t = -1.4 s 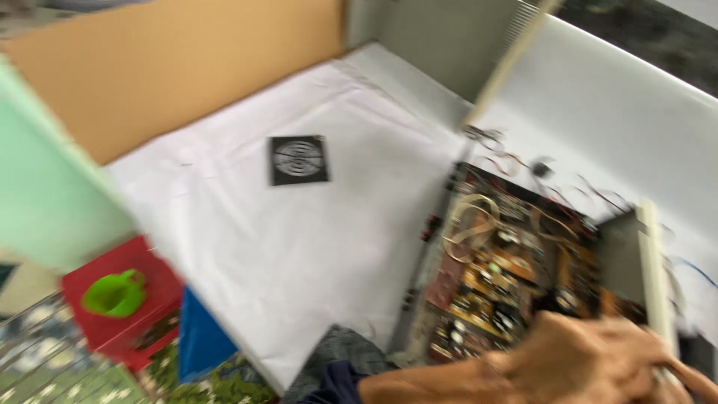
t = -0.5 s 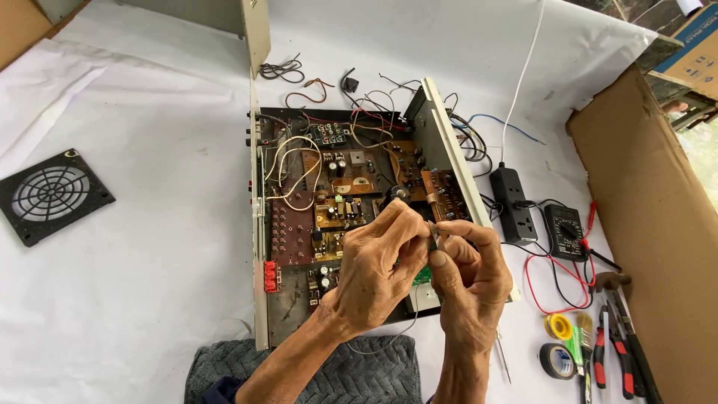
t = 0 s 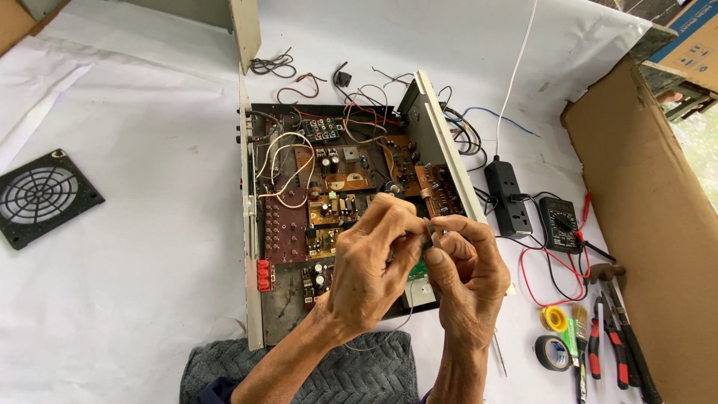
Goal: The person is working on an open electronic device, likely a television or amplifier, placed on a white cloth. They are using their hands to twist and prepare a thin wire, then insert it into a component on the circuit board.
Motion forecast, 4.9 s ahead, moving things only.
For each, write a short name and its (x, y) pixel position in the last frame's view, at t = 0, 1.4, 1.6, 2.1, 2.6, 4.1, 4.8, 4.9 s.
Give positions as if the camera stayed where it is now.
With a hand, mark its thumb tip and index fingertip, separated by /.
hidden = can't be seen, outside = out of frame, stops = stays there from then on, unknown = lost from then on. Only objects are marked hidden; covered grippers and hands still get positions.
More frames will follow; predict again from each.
left hand: (425, 230)/(423, 238) (426, 230)/(425, 240) (427, 227)/(430, 231) (426, 229)/(429, 238) (428, 234)/(433, 241) (428, 231)/(436, 229) (433, 238)/(431, 249) (431, 236)/(434, 239)

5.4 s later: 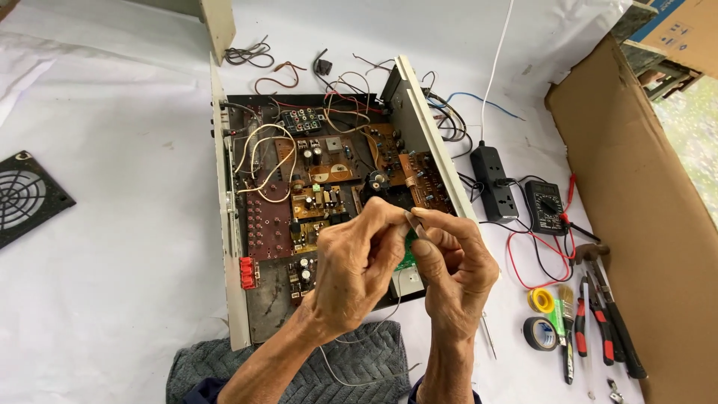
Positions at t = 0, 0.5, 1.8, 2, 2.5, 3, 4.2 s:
small metal knife blade: (416, 227) (421, 228) (435, 217) (434, 219) (426, 220) (445, 222) (418, 223)
thin gray wire: (406, 222) (411, 229) (415, 221) (416, 222) (409, 225) (430, 233) (409, 221)
left hand: (407, 226)/(409, 231) (410, 231)/(413, 236) (406, 222)/(413, 220) (408, 225)/(414, 221) (405, 226)/(410, 226) (422, 240)/(431, 240) (409, 222)/(412, 222)
right hand: (416, 242)/(421, 216) (419, 242)/(429, 216) (435, 224)/(447, 217) (433, 228)/(445, 217) (425, 234)/(442, 217) (446, 231)/(453, 217) (418, 240)/(422, 216)

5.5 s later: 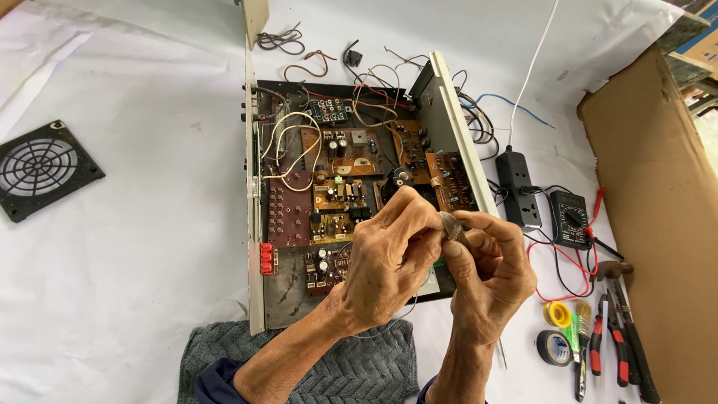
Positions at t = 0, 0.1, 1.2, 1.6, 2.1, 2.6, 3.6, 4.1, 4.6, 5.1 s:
small metal knife blade: (453, 229) (454, 230) (463, 235) (465, 238) (458, 228) (455, 226) (462, 234) (572, 228) (507, 240) (527, 247)
thin gray wire: (442, 229) (444, 230) (453, 242) (455, 248) (450, 229) (448, 226) (457, 242) (486, 259) (467, 235) (472, 240)
left hand: (442, 226)/(439, 241) (443, 226)/(439, 242) (456, 236)/(454, 243) (460, 245)/(459, 245) (451, 229)/(460, 220) (448, 225)/(454, 226) (455, 243)/(464, 236) (470, 258)/(480, 252) (464, 242)/(461, 236) (470, 244)/(465, 241)
right hand: (445, 238)/(467, 222) (445, 239)/(467, 223) (456, 243)/(476, 235) (460, 247)/(478, 237) (451, 239)/(468, 217) (449, 238)/(474, 217) (463, 244)/(478, 234) (557, 240)/(562, 234) (491, 253)/(491, 234) (486, 243)/(486, 234)

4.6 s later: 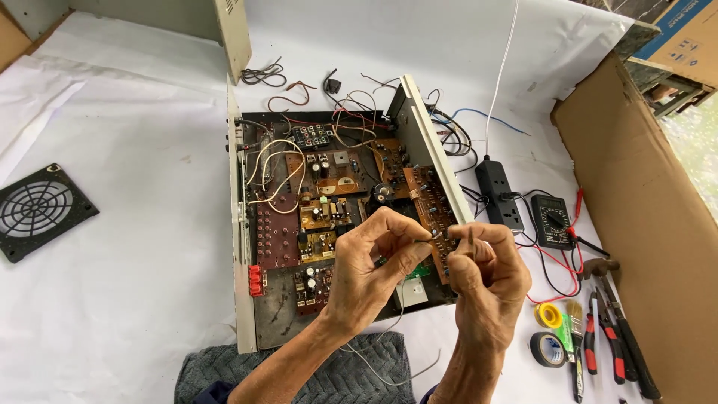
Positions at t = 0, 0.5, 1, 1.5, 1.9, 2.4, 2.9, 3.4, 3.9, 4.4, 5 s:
small metal knife blade: (469, 242) (489, 248) (485, 250) (482, 248) (481, 247) (479, 247) (477, 246) (471, 242) (466, 238) (466, 239) (458, 246)
left hand: (428, 247)/(426, 241) (434, 248)/(431, 246) (433, 250)/(431, 251) (434, 251)/(432, 249) (435, 250)/(431, 249) (432, 251)/(432, 254) (431, 247)/(427, 252) (421, 244)/(435, 233) (425, 239)/(442, 227) (424, 243)/(438, 242) (426, 245)/(428, 242)
right hand: (454, 255)/(456, 238) (451, 246)/(453, 239) (444, 250)/(446, 248) (443, 250)/(448, 247) (441, 250)/(447, 250) (440, 255)/(444, 253) (438, 250)/(441, 251) (437, 248)/(441, 254) (437, 245)/(433, 241) (437, 245)/(437, 249) (426, 245)/(434, 254)

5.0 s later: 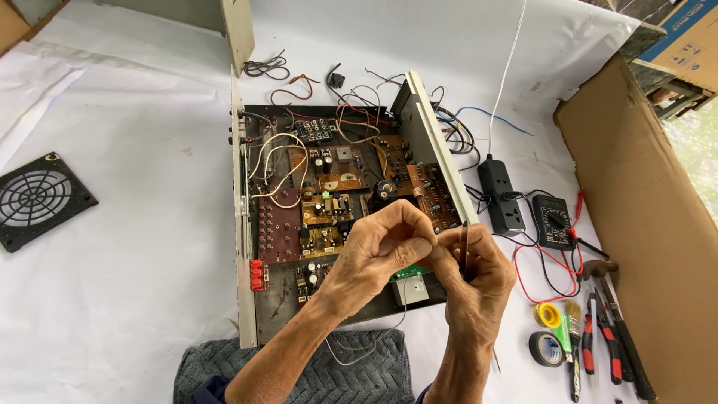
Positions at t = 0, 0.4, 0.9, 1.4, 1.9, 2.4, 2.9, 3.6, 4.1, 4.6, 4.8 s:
small metal knife blade: (463, 247) (474, 238) (441, 239) (432, 234) (432, 227) (437, 236) (602, 259) (511, 343) stops
thin gray wire: (433, 245) (433, 228) (419, 217) (416, 219) (419, 222) (427, 236) (426, 250) (465, 272) (460, 271) (460, 278) (464, 281)
left hand: (431, 245)/(434, 242) (428, 235)/(427, 232) (414, 225)/(417, 219) (412, 225)/(416, 221) (415, 229)/(418, 228) (423, 242)/(427, 245) (419, 254)/(423, 252) (454, 271)/(456, 274) (452, 272)/(454, 277) (459, 280)/(458, 284) (464, 284)/(460, 287)
right hand: (430, 245)/(439, 254) (464, 241)/(455, 219) (455, 250)/(431, 203) (446, 246)/(430, 214) (442, 242)/(437, 213) (439, 245)/(442, 225) (599, 270)/(608, 248) (540, 313)/(543, 300) (474, 292)/(470, 249) (476, 281)/(466, 279) (478, 284)/(475, 282)

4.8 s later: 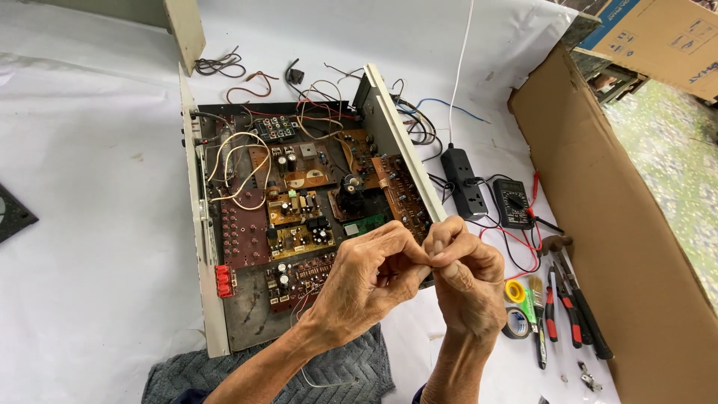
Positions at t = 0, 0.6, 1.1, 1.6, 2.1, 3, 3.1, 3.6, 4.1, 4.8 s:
thin gray wire: (430, 263) (421, 248) (415, 243) (408, 243) (363, 238) (444, 239) (442, 240) (404, 243) (382, 238) (400, 248)
left hand: (430, 265)/(427, 269) (413, 249)/(416, 255) (400, 240)/(402, 251) (398, 238)/(394, 252) (355, 244)/(350, 234) (416, 252)/(414, 231) (412, 241)/(405, 225) (363, 205)/(377, 204) (302, 189)/(313, 184) (347, 206)/(352, 201)
right hand: (443, 265)/(440, 263) (438, 253)/(448, 232) (430, 240)/(432, 242) (438, 236)/(434, 236) (342, 299)/(347, 243) (492, 240)/(485, 239) (488, 239)/(483, 239) (458, 237)/(452, 235) (442, 226)/(436, 226) (490, 227)/(499, 212)

